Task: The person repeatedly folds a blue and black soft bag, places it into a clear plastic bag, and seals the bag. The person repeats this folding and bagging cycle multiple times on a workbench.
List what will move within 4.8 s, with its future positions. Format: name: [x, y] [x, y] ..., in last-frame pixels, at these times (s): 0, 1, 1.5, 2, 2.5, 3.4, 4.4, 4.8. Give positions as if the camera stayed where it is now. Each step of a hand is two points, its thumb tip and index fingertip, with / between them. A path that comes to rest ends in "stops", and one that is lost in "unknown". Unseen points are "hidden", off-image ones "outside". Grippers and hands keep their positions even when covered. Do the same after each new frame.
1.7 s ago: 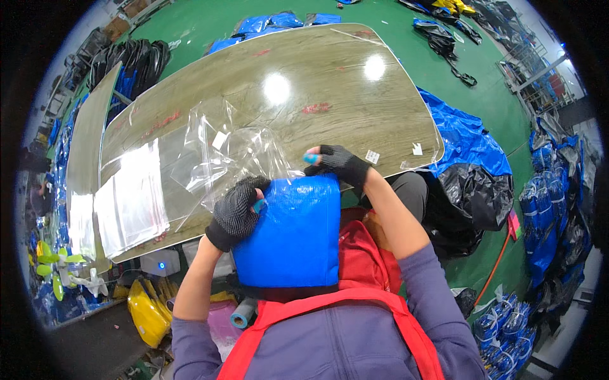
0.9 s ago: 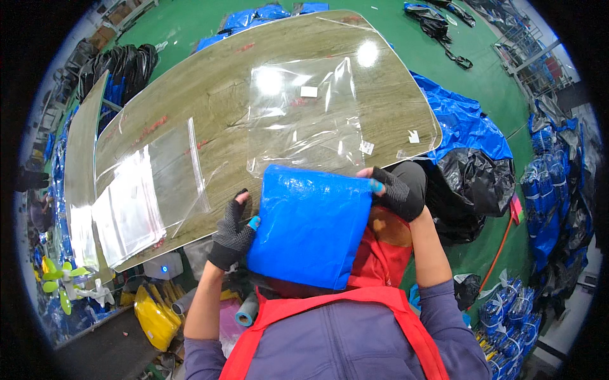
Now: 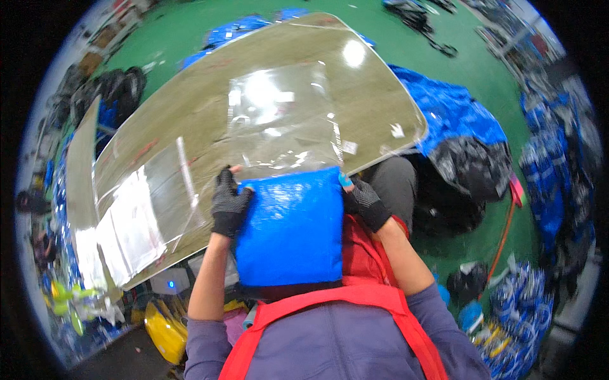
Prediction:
folded blue and black bag: [290, 231] [309, 228] [299, 234] [298, 240] [292, 247] [322, 231] [315, 232] [307, 238]
clear plastic bag: [283, 121] [285, 121] [299, 130] [291, 133] [269, 144] [289, 144] [288, 147] [285, 138]
left hand: [248, 190]/[238, 169] [265, 194]/[257, 187] [257, 198]/[252, 195] [245, 202]/[243, 201] [242, 230]/[238, 222] [272, 205]/[271, 205] [264, 220]/[265, 215] [263, 238]/[267, 230]
right hand: [343, 183]/[342, 191] [348, 180]/[351, 188] [349, 189]/[355, 195] [348, 196]/[351, 204] [340, 208]/[343, 208] [345, 193]/[342, 185] [348, 214]/[349, 194] [340, 233]/[336, 218]

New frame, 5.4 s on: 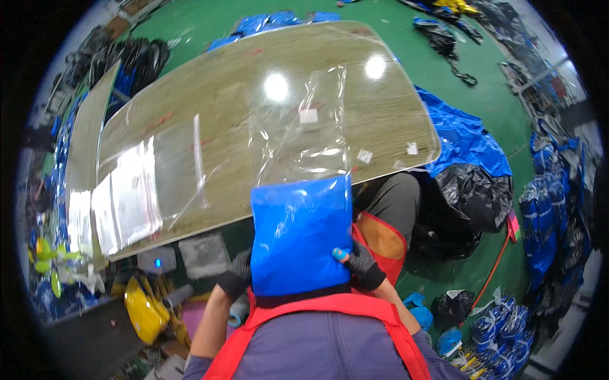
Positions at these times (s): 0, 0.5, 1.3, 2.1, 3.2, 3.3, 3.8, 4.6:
folded blue and black bag: [302, 239] [313, 233] [300, 242] [318, 224] [319, 241] [312, 243] [318, 234] [305, 244]
clear plastic bag: [300, 138] [303, 141] [286, 152] [314, 155] [314, 167] [306, 163] [313, 172] [307, 173]
left hand: [266, 265]/[269, 253] [291, 236]/[267, 210] [257, 202]/[252, 189] [286, 242]/[258, 223] [292, 281]/[281, 230] [286, 300]/[293, 254] [296, 280]/[284, 241] [270, 251]/[268, 218]
right hand: [337, 254]/[333, 236] [337, 220]/[347, 200] [340, 240]/[338, 245] [344, 217]/[340, 206] [339, 242]/[337, 222] [339, 244]/[339, 225] [345, 262]/[352, 237] [337, 243]/[338, 216]

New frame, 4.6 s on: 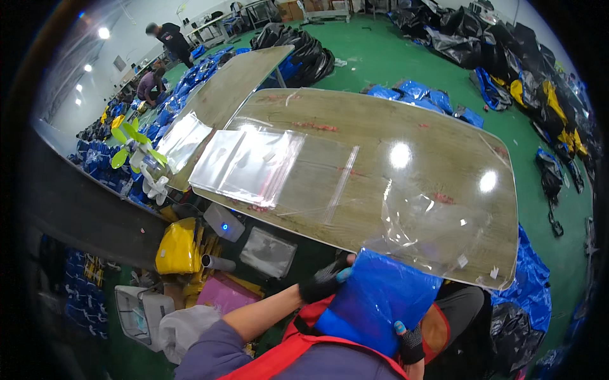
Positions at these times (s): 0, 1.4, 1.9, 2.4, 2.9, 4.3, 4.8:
folded blue and black bag: [381, 301] [379, 303] [377, 302] [373, 303] [376, 307] [402, 277] [382, 291]
clear plastic bag: [419, 249] [403, 268] [395, 276] [384, 277] [387, 288] [388, 295] [368, 307]
left hand: [359, 289]/[366, 264] [345, 233]/[350, 237] [348, 260]/[353, 266] [348, 265]/[353, 256] [355, 288]/[359, 270] [369, 259]/[371, 226] [389, 271]/[389, 242]
right hand: [403, 315]/[413, 295] [424, 312]/[416, 314] [405, 311]/[404, 299] [402, 311]/[397, 310] [420, 301]/[414, 293] [436, 268]/[449, 251] [392, 286]/[413, 244]

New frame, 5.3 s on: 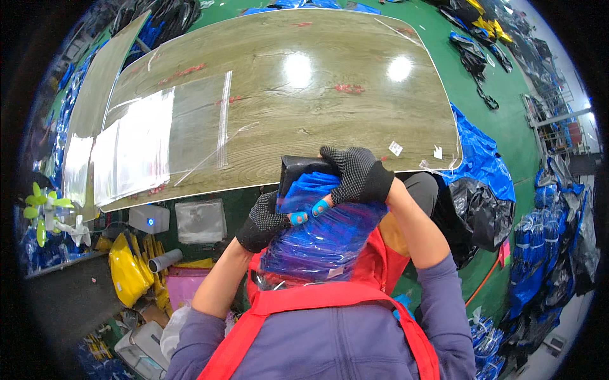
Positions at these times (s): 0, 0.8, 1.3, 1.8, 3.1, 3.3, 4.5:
folded blue and black bag: [317, 223] [313, 213] [316, 212] [316, 220] [322, 213] [359, 219] [323, 212]
clear plastic bag: [312, 242] [310, 233] [313, 226] [314, 229] [320, 234] [355, 238] [318, 242]
left hand: [303, 222]/[304, 198] [277, 179]/[271, 157] [261, 164]/[263, 167] [262, 160]/[265, 155] [300, 133]/[329, 124] [316, 155]/[336, 150] [286, 184]/[278, 175]
right hand: [322, 206]/[320, 153] [364, 199]/[366, 197] [365, 173]/[369, 172] [376, 171]/[377, 173] [335, 162]/[314, 102] [357, 135]/[365, 125] [354, 191]/[378, 165]

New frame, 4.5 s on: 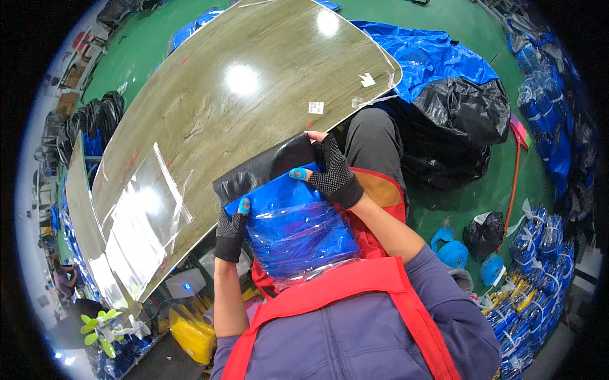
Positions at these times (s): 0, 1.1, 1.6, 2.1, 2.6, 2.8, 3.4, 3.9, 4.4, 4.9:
folded blue and black bag: [287, 209] [293, 213] [292, 207] [275, 218] [279, 235] [264, 224] [255, 203] [262, 221] [266, 225] [265, 218]
clear plastic bag: [298, 237] [305, 233] [301, 225] [281, 229] [284, 247] [269, 232] [258, 209] [262, 223] [262, 217] [257, 205]
left hand: [242, 204]/[240, 197] [295, 196]/[286, 182] [277, 170]/[275, 160] [242, 222]/[231, 204] [266, 221]/[201, 183] [265, 260]/[235, 202] [200, 196]/[176, 177] [199, 210]/[203, 209] [198, 190]/[205, 191] [166, 153]/[183, 157]
right hand: [297, 175]/[307, 136] [304, 151]/[304, 156] [295, 141]/[297, 142] [263, 134]/[268, 112] [259, 212]/[265, 175] [258, 218]/[260, 171] [284, 142]/[277, 128] [292, 139]/[293, 134] [286, 157]/[276, 144] [255, 110]/[259, 106]

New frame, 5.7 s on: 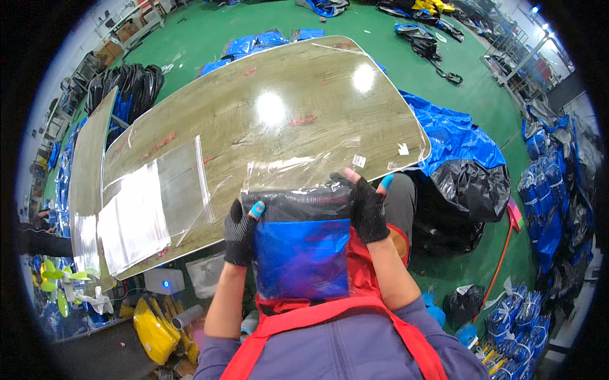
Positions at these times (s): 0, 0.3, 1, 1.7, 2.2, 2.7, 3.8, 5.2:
folded blue and black bag: [301, 243] [298, 242] [300, 230] [294, 227] [300, 241] [293, 53] hidden hidden
clear plastic bag: [301, 231] [295, 231] [297, 218] [293, 222] [298, 236] [287, 52] hidden hidden
unfolded blue and black bag: [462, 155] [462, 155] [462, 155] [462, 155] [462, 155] [458, 158] [331, 180] [305, 147]
left hand: [259, 204]/[255, 195] [238, 183]/[252, 182] [242, 163]/[249, 151] [218, 203]/[228, 198] [248, 216]/[232, 201] [215, 114]/[231, 108] [163, 158]/[171, 144] [350, 156]/[348, 132]
right hand: [356, 176]/[327, 178] [325, 172]/[321, 171] [259, 151]/[262, 144] [345, 183]/[330, 174] [347, 189]/[345, 161] [435, 153]/[439, 153] [425, 170]/[428, 167] [405, 99]/[433, 63]

